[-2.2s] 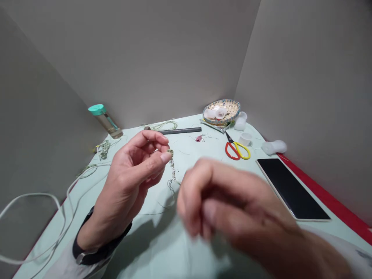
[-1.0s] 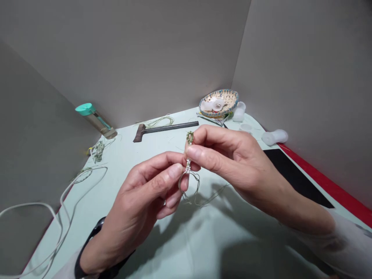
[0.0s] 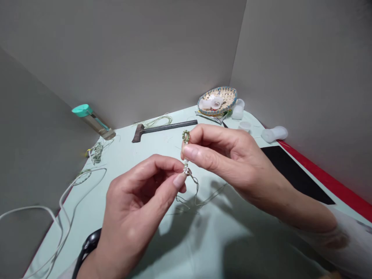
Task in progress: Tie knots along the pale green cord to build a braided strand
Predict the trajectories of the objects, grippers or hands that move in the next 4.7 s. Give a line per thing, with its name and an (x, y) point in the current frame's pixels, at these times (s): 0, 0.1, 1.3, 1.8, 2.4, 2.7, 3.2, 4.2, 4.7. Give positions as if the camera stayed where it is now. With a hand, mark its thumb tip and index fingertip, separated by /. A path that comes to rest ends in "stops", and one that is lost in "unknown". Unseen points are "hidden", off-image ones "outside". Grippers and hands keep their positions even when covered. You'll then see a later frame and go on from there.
pale green braided cord strand: (186, 164) (186, 163) (174, 155) (174, 153) (174, 154) (173, 153) (173, 155) (185, 151) (189, 153)
left hand: (184, 173)/(189, 175) (182, 174)/(189, 175) (165, 173)/(177, 171) (165, 172)/(175, 172) (165, 175)/(177, 169) (163, 173)/(176, 164) (164, 171)/(178, 172) (172, 171)/(182, 177) (174, 170)/(179, 180)
right hand: (177, 149)/(199, 168) (180, 148)/(200, 168) (184, 167)/(183, 175) (180, 164)/(185, 174) (187, 167)/(187, 174) (172, 171)/(179, 168) (183, 166)/(186, 177) (179, 164)/(192, 165) (175, 167)/(183, 172)

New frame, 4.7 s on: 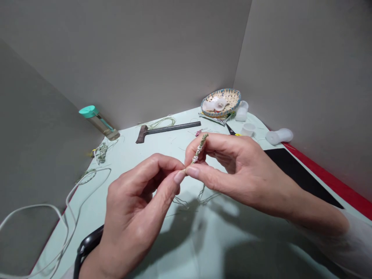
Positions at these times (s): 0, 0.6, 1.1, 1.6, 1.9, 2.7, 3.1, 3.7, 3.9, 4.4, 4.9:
pale green braided cord strand: (196, 155) (195, 156) (195, 160) (192, 159) (190, 156) (190, 163) (190, 165) (194, 160) (196, 152) (180, 181) (170, 209)
left hand: (181, 172)/(186, 181) (179, 170)/(180, 185) (186, 173)/(190, 188) (187, 167)/(191, 167) (193, 166)/(196, 175) (197, 170)/(195, 180) (194, 178)/(188, 189) (193, 171)/(193, 171) (177, 161)/(182, 175) (179, 161)/(194, 172) (174, 197)/(176, 210)
right hand: (183, 168)/(191, 173) (186, 162)/(196, 174) (187, 155)/(200, 171) (182, 157)/(194, 168) (181, 166)/(196, 174) (183, 165)/(202, 174) (180, 168)/(200, 172) (188, 161)/(208, 169) (190, 149)/(203, 162) (189, 185)/(181, 182) (180, 218)/(176, 226)

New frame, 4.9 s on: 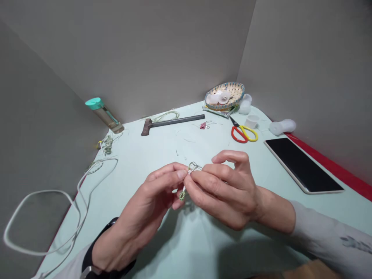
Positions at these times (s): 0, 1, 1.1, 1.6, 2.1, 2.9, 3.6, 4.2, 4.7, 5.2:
pale green braided cord strand: (186, 183) (178, 200) (179, 200) (180, 203) (181, 204) (180, 204) (181, 205) (183, 204) stops
left hand: (191, 170)/(193, 182) (178, 196)/(180, 209) (178, 197)/(180, 208) (179, 199)/(179, 212) (180, 200)/(181, 211) (176, 201)/(179, 211) (177, 200)/(179, 211) (181, 203)/(182, 210) (181, 201)/(179, 211) (183, 201)/(182, 211)
right hand: (195, 191)/(192, 198) (182, 193)/(188, 204) (184, 194)/(189, 204) (182, 195)/(192, 207) (184, 199)/(185, 203) (193, 199)/(189, 208) (190, 198)/(188, 203) (191, 198)/(189, 206) (191, 200)/(187, 207) (191, 201)/(192, 207)

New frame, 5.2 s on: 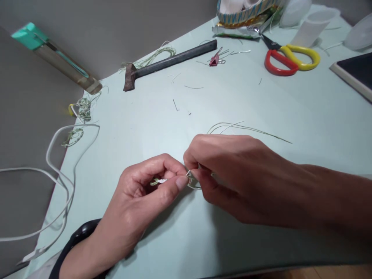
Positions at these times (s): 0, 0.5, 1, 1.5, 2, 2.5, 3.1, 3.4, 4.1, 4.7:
pale green braided cord strand: (188, 176) (189, 179) (184, 174) (180, 170) (183, 172) (184, 172) (187, 178) (184, 174) (187, 178) (185, 183)
left hand: (186, 174)/(184, 190) (189, 177)/(186, 193) (184, 166)/(187, 185) (181, 164)/(182, 181) (182, 168)/(185, 182) (182, 171)/(186, 182) (189, 172)/(191, 189) (183, 170)/(185, 185) (183, 177)/(187, 186) (182, 177)/(182, 193)
right hand: (201, 174)/(203, 182) (203, 168)/(205, 186) (195, 161)/(194, 170) (192, 173)/(204, 189) (199, 170)/(199, 183) (203, 184)/(218, 195) (210, 200)/(222, 209) (209, 196)/(227, 202) (207, 178)/(219, 190) (186, 176)/(191, 179)

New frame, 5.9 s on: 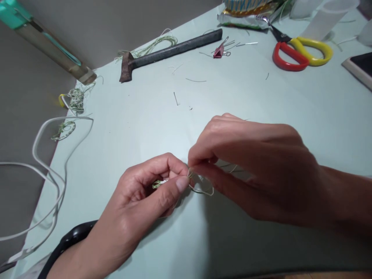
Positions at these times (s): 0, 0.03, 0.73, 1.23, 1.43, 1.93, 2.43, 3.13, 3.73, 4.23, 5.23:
pale green braided cord strand: (189, 179) (190, 179) (181, 172) (183, 173) (185, 174) (186, 175) (187, 174) (187, 175) (188, 176) (188, 177) (193, 180)
left hand: (187, 176)/(185, 197) (186, 175)/(185, 195) (181, 166)/(188, 180) (182, 167)/(189, 181) (185, 167)/(188, 184) (187, 168)/(190, 185) (186, 170)/(190, 183) (181, 174)/(187, 183) (181, 174)/(185, 183) (183, 173)/(186, 186) (189, 175)/(192, 190)
right hand: (199, 160)/(199, 175) (199, 162)/(198, 176) (201, 158)/(199, 171) (205, 159)/(193, 169) (207, 162)/(194, 174) (203, 165)/(203, 177) (204, 166)/(200, 175) (204, 169)/(199, 184) (212, 175)/(200, 182) (200, 172)/(197, 176) (199, 163)/(202, 175)

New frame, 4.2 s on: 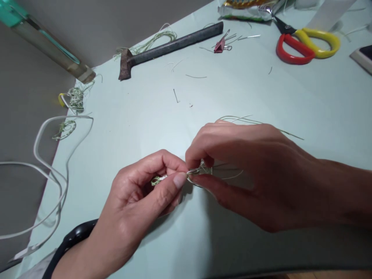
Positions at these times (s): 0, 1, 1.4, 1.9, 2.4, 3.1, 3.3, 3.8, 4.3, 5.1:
left hand: (183, 172)/(186, 184) (188, 173)/(192, 189) (189, 173)/(190, 192) (185, 172)/(191, 188) (187, 171)/(189, 191) (185, 176)/(183, 191) (186, 169)/(185, 185) (186, 164)/(193, 178) (182, 173)/(188, 183) (179, 169)/(182, 184)
right hand: (200, 171)/(197, 175) (199, 161)/(203, 174) (200, 161)/(198, 172) (199, 168)/(203, 182) (200, 167)/(195, 180) (210, 165)/(210, 194) (214, 164)/(200, 180) (202, 172)/(203, 182) (211, 174)/(211, 189) (199, 160)/(206, 177)

